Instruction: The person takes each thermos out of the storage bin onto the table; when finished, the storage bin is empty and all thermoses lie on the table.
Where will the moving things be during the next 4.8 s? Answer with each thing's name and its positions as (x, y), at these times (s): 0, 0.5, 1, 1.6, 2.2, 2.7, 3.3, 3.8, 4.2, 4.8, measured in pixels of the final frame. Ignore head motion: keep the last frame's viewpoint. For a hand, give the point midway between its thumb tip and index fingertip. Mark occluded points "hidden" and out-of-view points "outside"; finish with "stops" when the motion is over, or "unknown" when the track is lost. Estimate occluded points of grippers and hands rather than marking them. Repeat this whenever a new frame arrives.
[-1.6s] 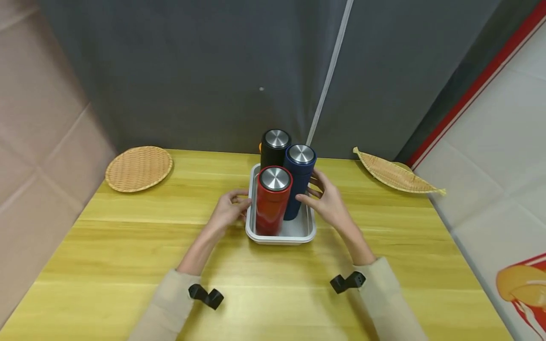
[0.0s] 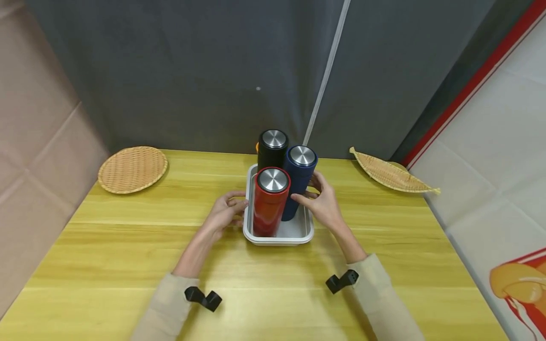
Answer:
blue thermos: (298, 182) (299, 181) (302, 177) (303, 168) (310, 158) (319, 155) (335, 155) (335, 166) (330, 169) (329, 171)
right hand: (298, 182) (302, 182) (306, 177) (307, 167) (315, 158) (326, 153) (341, 153) (340, 163) (336, 167) (334, 169)

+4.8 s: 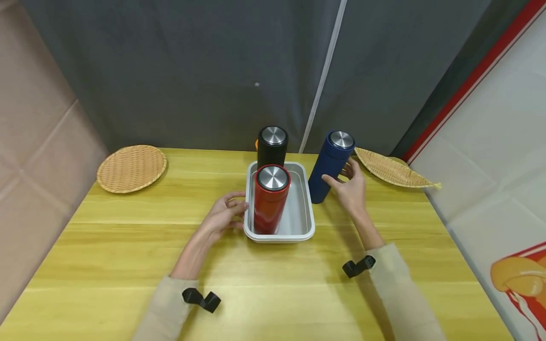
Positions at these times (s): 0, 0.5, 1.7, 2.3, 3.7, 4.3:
blue thermos: (329, 168) (328, 166) (317, 164) stops
right hand: (334, 166) (334, 163) (332, 164) (336, 169) (276, 206) (274, 204)

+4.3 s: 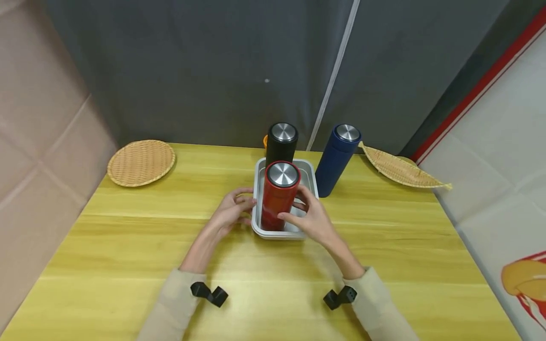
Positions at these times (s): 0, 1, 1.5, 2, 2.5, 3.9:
red thermos: (279, 196) (289, 194) (297, 189) (311, 178) (323, 168) (358, 170)
right hand: (283, 201) (294, 197) (303, 189) (317, 179) (329, 170) (363, 171)

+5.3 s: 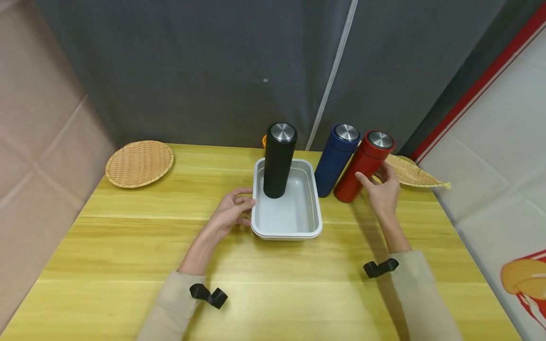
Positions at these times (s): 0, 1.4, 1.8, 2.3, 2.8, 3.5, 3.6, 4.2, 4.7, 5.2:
right hand: (369, 166) (368, 167) (371, 172) (370, 182) (338, 187) (304, 171) (300, 169) (282, 158) stops

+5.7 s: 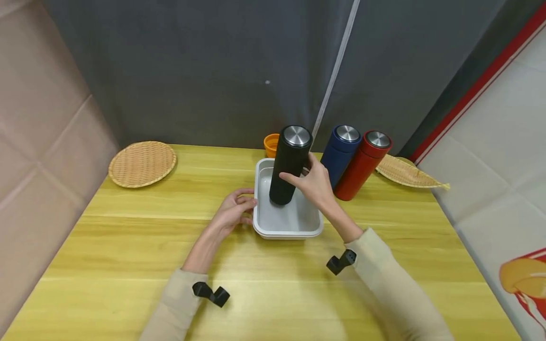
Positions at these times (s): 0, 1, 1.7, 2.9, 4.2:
black thermos: (289, 165) (318, 164) (352, 168) (390, 187) (392, 165)
right hand: (288, 163) (319, 164) (354, 169) (393, 186) (395, 162)

